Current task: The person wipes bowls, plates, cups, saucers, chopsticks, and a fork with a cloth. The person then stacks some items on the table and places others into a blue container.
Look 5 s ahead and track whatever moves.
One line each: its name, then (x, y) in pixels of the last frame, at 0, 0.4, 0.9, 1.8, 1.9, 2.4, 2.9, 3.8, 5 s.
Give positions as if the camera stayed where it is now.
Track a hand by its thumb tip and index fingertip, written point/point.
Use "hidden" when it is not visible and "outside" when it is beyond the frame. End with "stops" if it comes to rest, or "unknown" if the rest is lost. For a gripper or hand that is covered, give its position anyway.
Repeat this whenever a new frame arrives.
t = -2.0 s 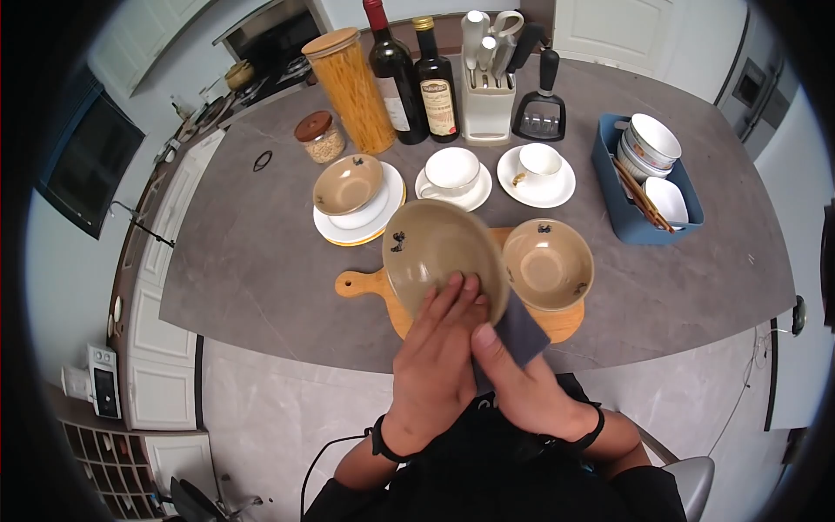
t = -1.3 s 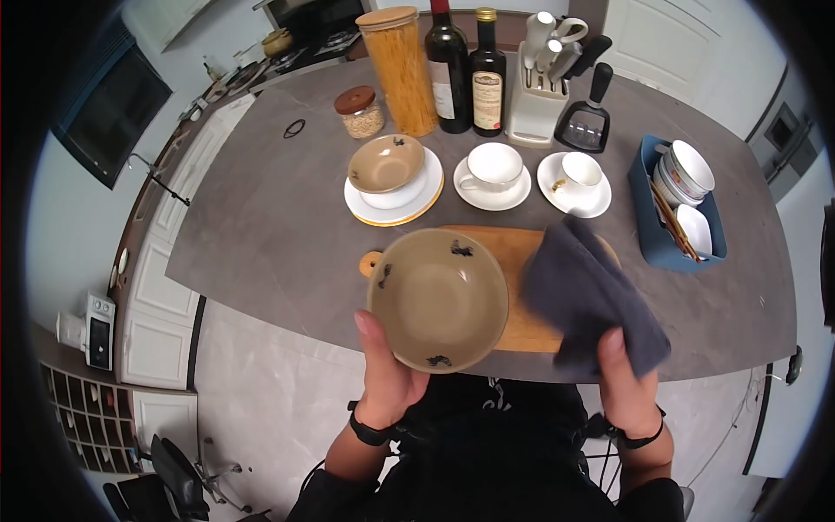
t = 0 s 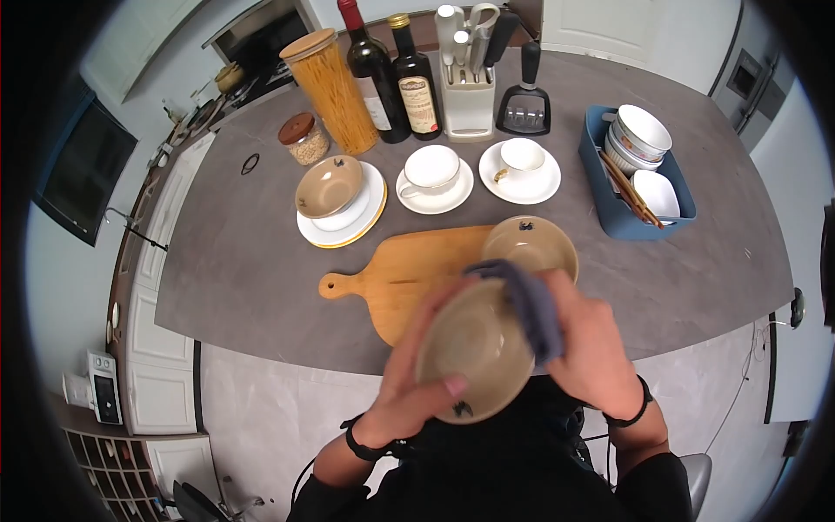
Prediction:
tan ceramic bowl: (475, 350) (536, 246) (543, 255) (528, 256) stops
tan ceramic bowl: (329, 187) (329, 187) (329, 187) (329, 172) (336, 177) (446, 337) (396, 266) (393, 357) (441, 359)
dark gray cloth: (528, 303) (642, 317) (639, 317) (648, 306) (650, 305) (474, 279) (459, 350) (408, 312) (538, 332)
left hand: (466, 371)/(465, 285) (498, 235)/(505, 228) (500, 248)/(505, 219) (331, 212)/(327, 197) (344, 213)/(336, 195) (432, 389)/(432, 359) (419, 334)/(418, 298) (310, 333)/(371, 294) (406, 394)/(418, 312)
right hand: (529, 325)/(528, 286) (659, 311)/(656, 288) (654, 313)/(650, 292) (688, 337)/(669, 302) (683, 344)/(672, 299) (435, 298)/(419, 256) (430, 345)/(416, 303) (430, 367)/(382, 308) (526, 338)/(529, 300)

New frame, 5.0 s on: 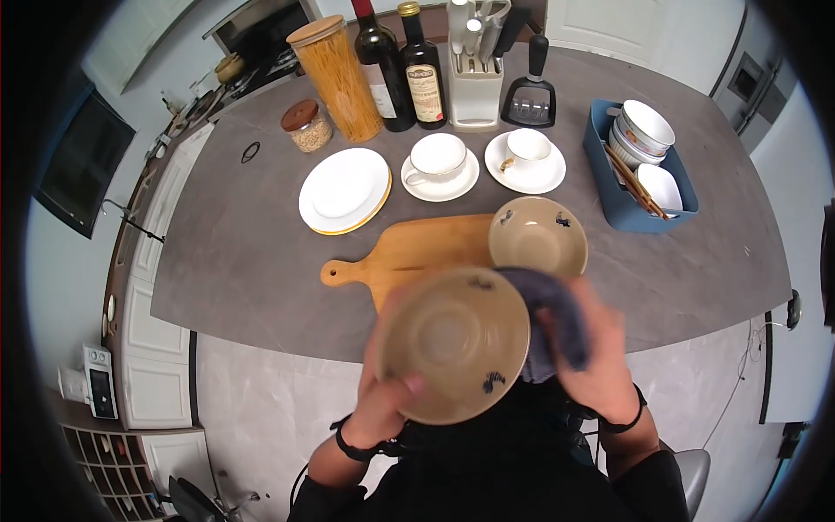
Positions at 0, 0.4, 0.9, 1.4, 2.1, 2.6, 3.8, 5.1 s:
tan ceramic bowl: (453, 345) (542, 231) (539, 236) stops
dark gray cloth: (551, 317) (636, 338) (633, 336) (619, 337) (583, 366) (557, 385) (342, 292) (459, 283)
large white plate: (344, 189) (344, 189) (344, 189) (344, 189) (344, 189) (338, 189) (394, 336) (356, 315)
left hand: (418, 380)/(427, 297) (507, 205)/(516, 189) (506, 224)/(512, 198) (491, 214)/(484, 190) (353, 223)/(346, 208) (304, 199)/(293, 213) (304, 357)/(343, 302) (283, 380)/(304, 326)
right hand: (538, 323)/(542, 285) (654, 332)/(647, 310) (649, 328)/(640, 313) (639, 335)/(630, 318) unknown

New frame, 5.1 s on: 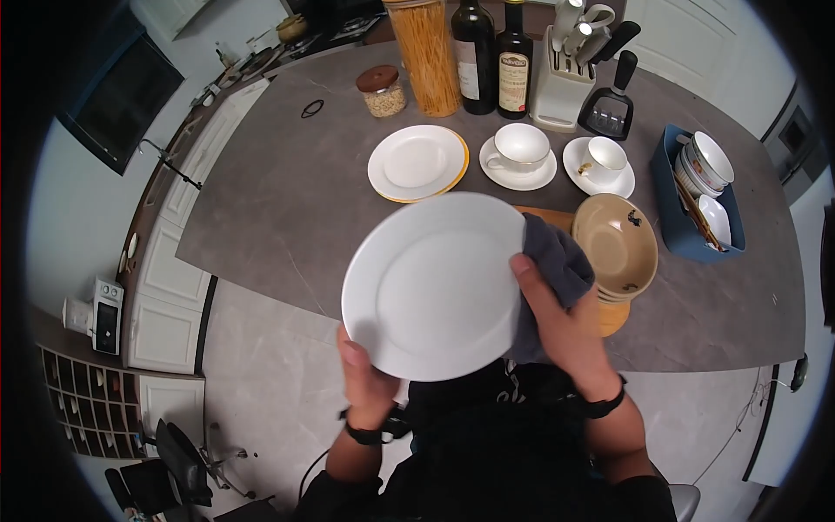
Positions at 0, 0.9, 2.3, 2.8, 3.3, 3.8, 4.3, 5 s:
dark gray cloth: (553, 271) (513, 372) (547, 380) (544, 395) (547, 374) (448, 276) (452, 239) (504, 318)
large white plate: (440, 287) (472, 247) (514, 240) stops
small white plate: (416, 162) (416, 162) (416, 162) (416, 162) (389, 143) (412, 263) (456, 316) (428, 263)
left hand: (338, 345)/(365, 291) (427, 259)/(442, 256) (502, 348)/(507, 330) (390, 168)/(367, 175) (354, 152)/(354, 149) (337, 270)/(392, 236) (377, 308)/(420, 271) (340, 317)/(356, 264)
right hand: (519, 262)/(518, 231) (515, 359)/(495, 331) (561, 391)/(539, 365) (573, 387)/(549, 364) (586, 364)/(556, 341) (420, 356)/(428, 275) (431, 267)/(446, 224) (482, 298)/(474, 273)

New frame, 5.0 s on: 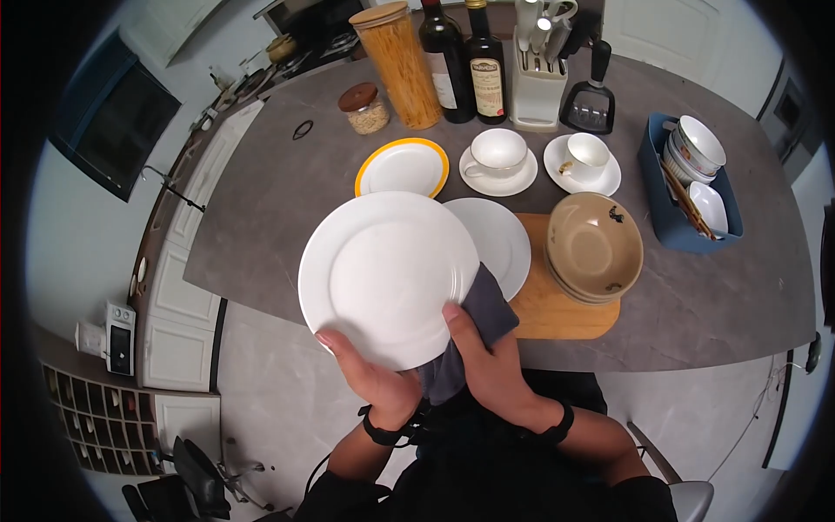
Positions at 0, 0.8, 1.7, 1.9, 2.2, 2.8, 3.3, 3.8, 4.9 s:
dark gray cloth: (476, 326) (436, 394) (511, 389) (513, 388) (512, 388) (520, 399) (558, 343) (436, 399) (437, 299)
small white plate: (389, 279) (412, 241) (473, 246) (476, 250) (477, 249) (469, 251) stops
yellow-rimmed white plate: (402, 172) (402, 172) (402, 172) (402, 172) (402, 172) (402, 175) (347, 226) (462, 359) (348, 346)
left hand: (318, 331)/(336, 281) (346, 261)/(361, 248) (443, 270)/(419, 254) (441, 277)/(406, 249) (445, 279)/(406, 248) (373, 190)/(365, 196) (317, 246)/(325, 226) (328, 361)/(412, 321) (282, 311)/(328, 306)
right hand: (452, 308)/(447, 283) (426, 393)/(426, 372) (499, 388)/(491, 369) (501, 386)/(496, 358) (500, 387)/(494, 360) (508, 397)/(502, 374) (553, 360)/(539, 318) (422, 460)/(396, 396) (403, 318)/(418, 299)

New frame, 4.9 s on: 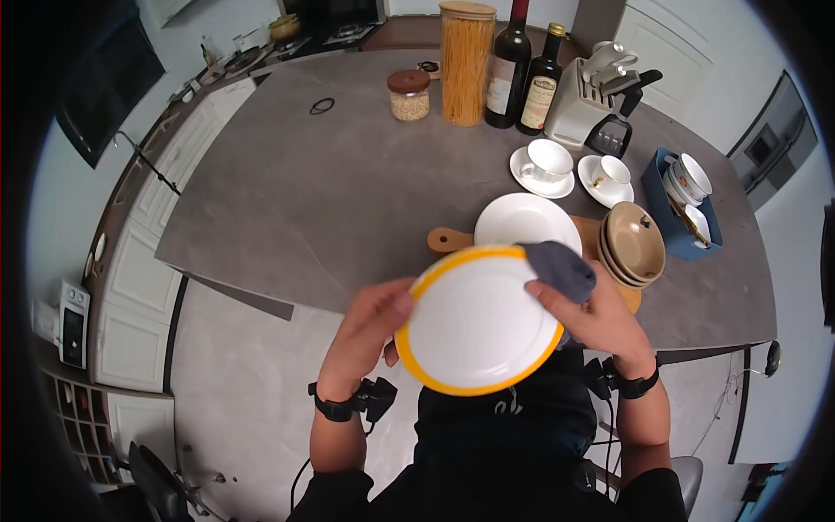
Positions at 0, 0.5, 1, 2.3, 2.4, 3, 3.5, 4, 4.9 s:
dark gray cloth: (561, 271) (509, 339) (510, 368) (584, 359) (585, 357) (584, 357) (585, 357) (587, 357) (575, 328)
large white plate: (535, 295) (535, 295) (535, 295) (535, 295) (535, 295) (535, 295) (535, 295) (535, 295) (530, 246)
small white plate: (527, 227) (527, 227) (527, 227) (527, 227) (545, 243) (515, 205) (451, 156) (451, 164) (474, 165)
yellow-rimmed white plate: (480, 320) (485, 240) (492, 254) (466, 201) stops
left hand: (397, 279)/(428, 281) (420, 271)/(426, 253) (443, 259)/(446, 259) (477, 196)/(442, 192) (507, 224)/(478, 228) (474, 168)/(464, 176) (413, 138)/(406, 147) (423, 161)/(401, 164) (494, 227)/(475, 227)
right hand: (531, 289)/(531, 274) (517, 306)/(520, 271) (539, 351)/(523, 325) (607, 341)/(599, 333) (605, 340)/(598, 333) (607, 339)/(601, 333) (608, 338)/(601, 331) (608, 337)/(601, 331) (605, 317)/(597, 297)

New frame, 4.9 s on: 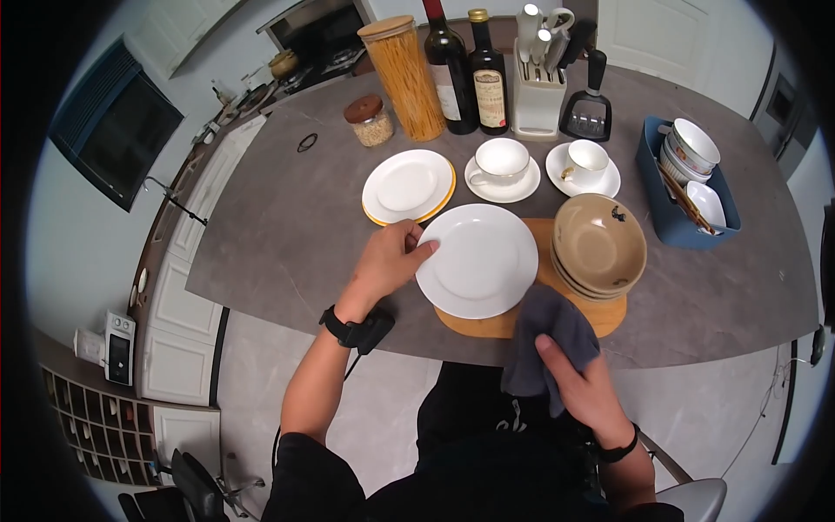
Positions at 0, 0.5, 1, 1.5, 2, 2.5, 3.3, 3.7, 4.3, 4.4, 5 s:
tan ceramic bowl: (592, 290) (592, 290) (592, 290) (592, 290) (592, 290) (592, 290) (592, 290) (592, 290) (594, 250) (595, 248) (419, 144)
tan ceramic bowl: (600, 243) (600, 243) (600, 243) (600, 243) (600, 243) (602, 246) (406, 161) (385, 170) (369, 193) stops
dark gray cloth: (548, 343) (453, 230) (440, 210) (448, 225) (479, 272) stops
large white plate: (476, 260) (394, 189) (396, 183) (408, 184) (405, 197) stops
left hand: (435, 244)/(420, 245) (362, 181)/(367, 184) (369, 185)/(369, 186) (372, 192)/(369, 190) (471, 246)/(470, 225) (556, 239)/(544, 220) (378, 166)/(387, 167) (365, 176)/(373, 182) (550, 256)/(545, 241) (573, 264)/(567, 249) (374, 157)/(386, 147)
right hand: (543, 340)/(542, 315) (444, 199)/(441, 201) (426, 185)/(429, 189) (434, 208)/(453, 193) (505, 287)/(496, 260) (652, 239)/(656, 232) (450, 150)/(453, 158) (426, 163)/(435, 171) (627, 221)/(643, 216) (627, 243)/(637, 240) (461, 131)/(466, 132)

